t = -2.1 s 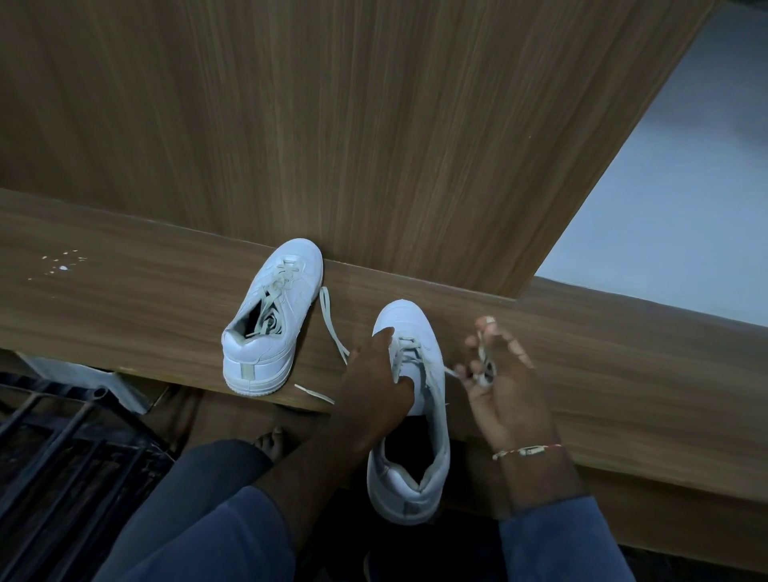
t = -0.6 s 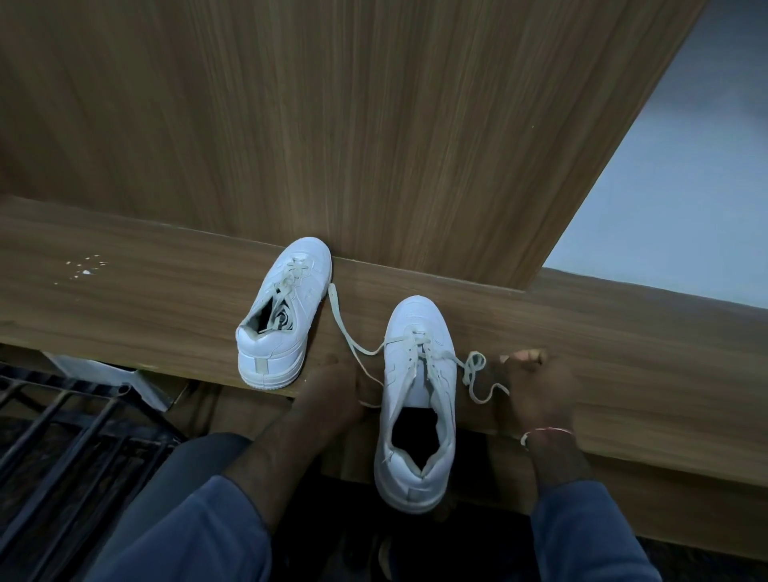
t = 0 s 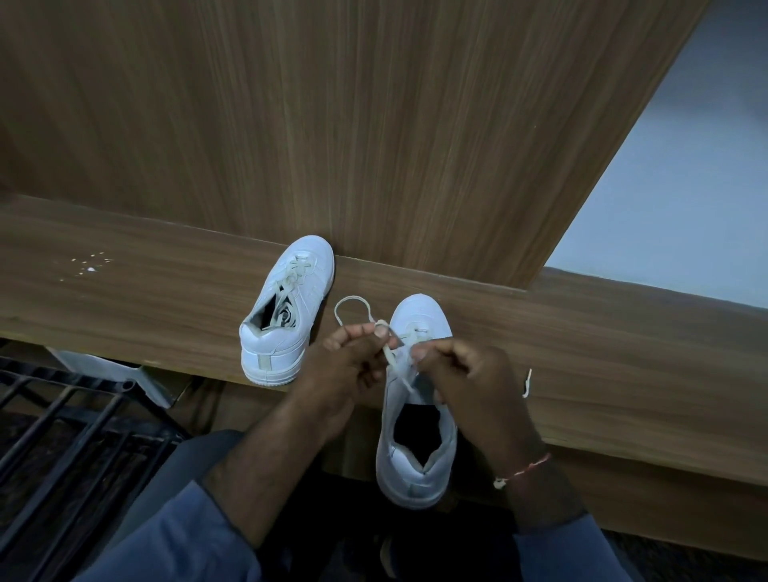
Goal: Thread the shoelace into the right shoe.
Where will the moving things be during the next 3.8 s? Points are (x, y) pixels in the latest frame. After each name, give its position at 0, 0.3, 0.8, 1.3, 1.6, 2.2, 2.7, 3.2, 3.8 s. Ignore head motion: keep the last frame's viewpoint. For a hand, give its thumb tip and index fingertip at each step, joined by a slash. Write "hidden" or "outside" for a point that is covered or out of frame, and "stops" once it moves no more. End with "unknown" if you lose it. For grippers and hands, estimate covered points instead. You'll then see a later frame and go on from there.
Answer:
white shoelace: (397, 348) (407, 347) (417, 348) (401, 342) (400, 344) (397, 345) (391, 349) (385, 351) (406, 346)
left hand: (389, 332)/(390, 331) (393, 328)/(398, 338) (405, 338)/(391, 376) (443, 390)/(445, 384) (461, 378)/(475, 367) (445, 381)/(460, 357) (412, 362)/(432, 361) (412, 364)/(413, 358) (427, 360)/(443, 378)
right hand: (415, 348)/(414, 357) (419, 361)/(413, 381) (462, 334)/(458, 327) (448, 319)/(456, 324) (439, 334)/(446, 334) (431, 337)/(437, 336) (421, 342)/(420, 344) (419, 338)/(416, 350) (430, 349)/(420, 342)

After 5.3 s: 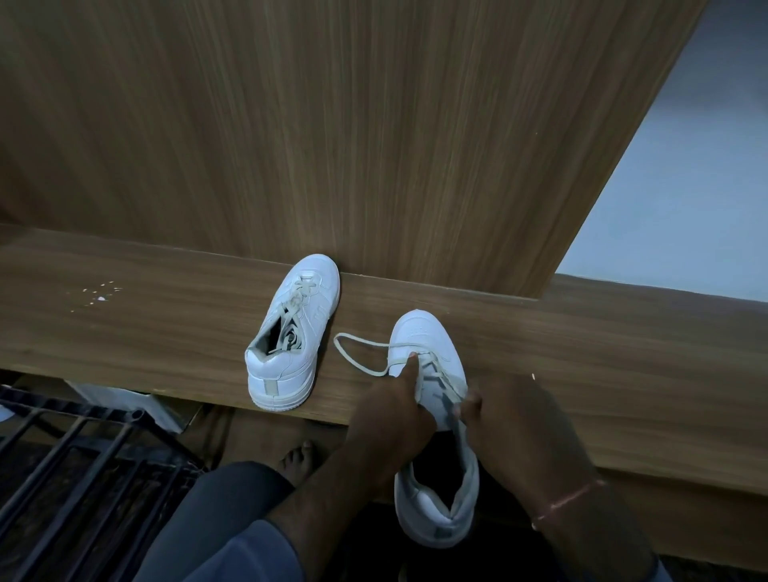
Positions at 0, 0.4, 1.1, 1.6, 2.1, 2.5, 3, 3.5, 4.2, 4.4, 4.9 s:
white shoelace: (420, 361) (426, 366) (434, 387) (437, 375) (428, 379) (467, 383) (467, 393) (437, 386) stops
right hand: (459, 394)/(477, 417) (457, 382)/(450, 389) (386, 362)/(374, 391) (459, 392)/(454, 397) (417, 379)/(413, 406) (503, 337)/(490, 350) (509, 343)/(496, 350) (461, 371)/(449, 377) (439, 378)/(429, 386) (443, 376)/(432, 382) (432, 381)/(426, 394)

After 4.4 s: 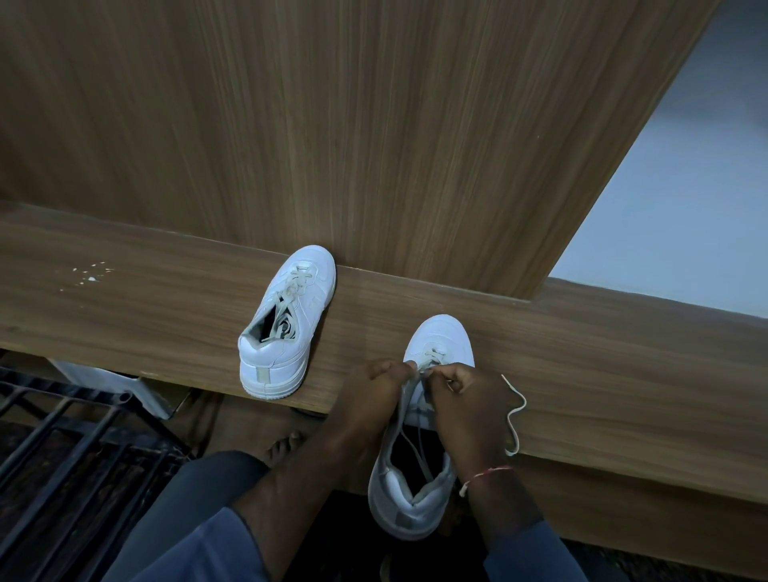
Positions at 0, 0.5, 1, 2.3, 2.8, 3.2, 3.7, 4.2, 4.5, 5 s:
white sneaker: (422, 424) (423, 423) (422, 423) (421, 422) (419, 422) (420, 422) (421, 421) (420, 401) (420, 409) (411, 401)
white shoelace: (428, 376) (429, 376) (427, 376) (406, 363) (399, 357) (412, 366) (421, 365) stops
left hand: (415, 365)/(423, 384) (413, 365)/(418, 375) (399, 368)/(400, 378) (369, 306)/(378, 319) (354, 308)/(358, 328) (377, 356)/(370, 338) (424, 370)/(419, 376) (395, 362)/(405, 367) (412, 358)/(400, 373) (401, 355)/(390, 369)
right hand: (435, 370)/(424, 376) (424, 376)/(418, 388) (427, 384)/(413, 385) (407, 406)/(434, 367) (406, 409)/(435, 374) (443, 382)/(445, 392) (443, 383)/(440, 391) (436, 377)/(431, 381) (429, 369)/(426, 373) (435, 377)/(435, 382)

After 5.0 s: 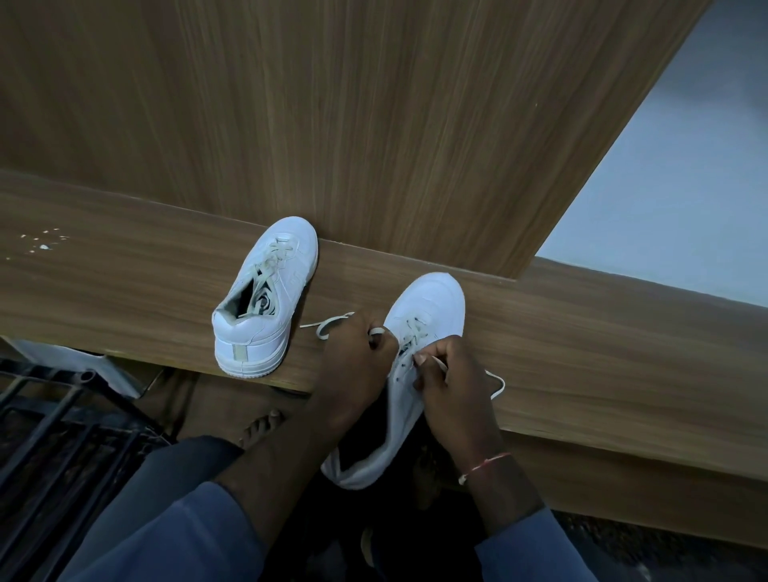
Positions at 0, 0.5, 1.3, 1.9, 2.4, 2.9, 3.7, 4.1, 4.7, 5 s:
white sneaker: (397, 379) (389, 389) (385, 389) stops
white shoelace: (404, 340) (400, 341) (395, 337) (389, 334) (381, 335) (379, 341) (376, 329) (382, 337) (370, 331) (378, 339)
left hand: (387, 333)/(376, 347) (384, 336)/(386, 344) (356, 315)/(352, 302) (374, 302)/(381, 305) (343, 293)/(354, 308) (407, 352)/(415, 358) (322, 294)/(322, 281) (379, 317)/(383, 345) (397, 324)/(395, 359) (382, 325)/(380, 332)
right hand: (422, 355)/(422, 361) (419, 358)/(418, 363) (450, 352)/(443, 348) (440, 345)/(433, 335) (409, 351)/(397, 341) (417, 342)/(406, 354) (443, 338)/(426, 354) (400, 339)/(391, 363) (394, 344)/(396, 386) (388, 351)/(377, 372)

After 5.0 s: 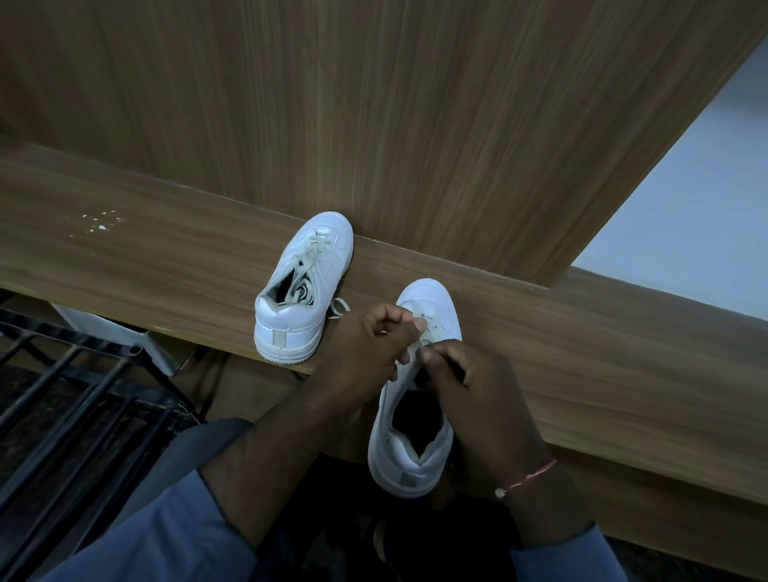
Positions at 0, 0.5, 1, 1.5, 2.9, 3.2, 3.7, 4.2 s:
white shoelace: (416, 335) (416, 332) (405, 329) (400, 327) (393, 331) (393, 329) (406, 332) (413, 331)
left hand: (422, 321)/(418, 329) (414, 312)/(413, 321) (406, 325)/(401, 329) (427, 340)/(412, 343) (446, 356)/(439, 363) (440, 344)/(439, 351) (434, 362)/(427, 348) (419, 352)/(421, 333)
right hand: (426, 347)/(414, 367) (432, 352)/(424, 350) (429, 387)/(419, 368) (434, 358)/(420, 348) (453, 377)/(442, 368) (446, 368)/(437, 363) (468, 338)/(462, 342) (445, 363)/(444, 382)

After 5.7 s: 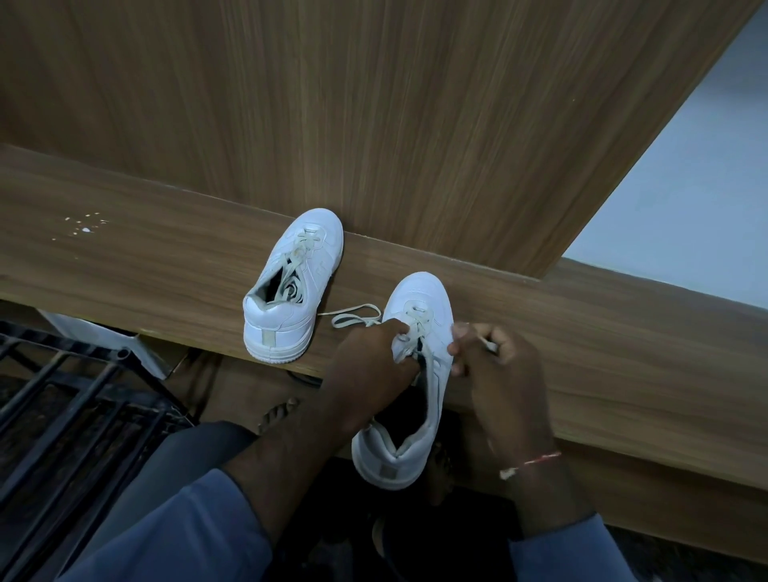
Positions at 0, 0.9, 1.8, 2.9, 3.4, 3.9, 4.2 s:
white sneaker: (406, 379) (420, 386) (411, 387) stops
white shoelace: (410, 330) (418, 338) (420, 338) (419, 336) (418, 340) (440, 333) (415, 322)
left hand: (416, 350)/(410, 316) (427, 362)/(426, 328) (423, 349)/(420, 343) (417, 339)/(432, 327) (418, 342)/(435, 336) (453, 342)/(458, 297) (375, 297)/(386, 289)
right hand: (457, 325)/(450, 343) (485, 347)/(484, 319) (452, 354)/(448, 372) (437, 342)/(439, 344) (430, 335)/(413, 329) (459, 324)/(442, 308) (451, 328)/(439, 333)

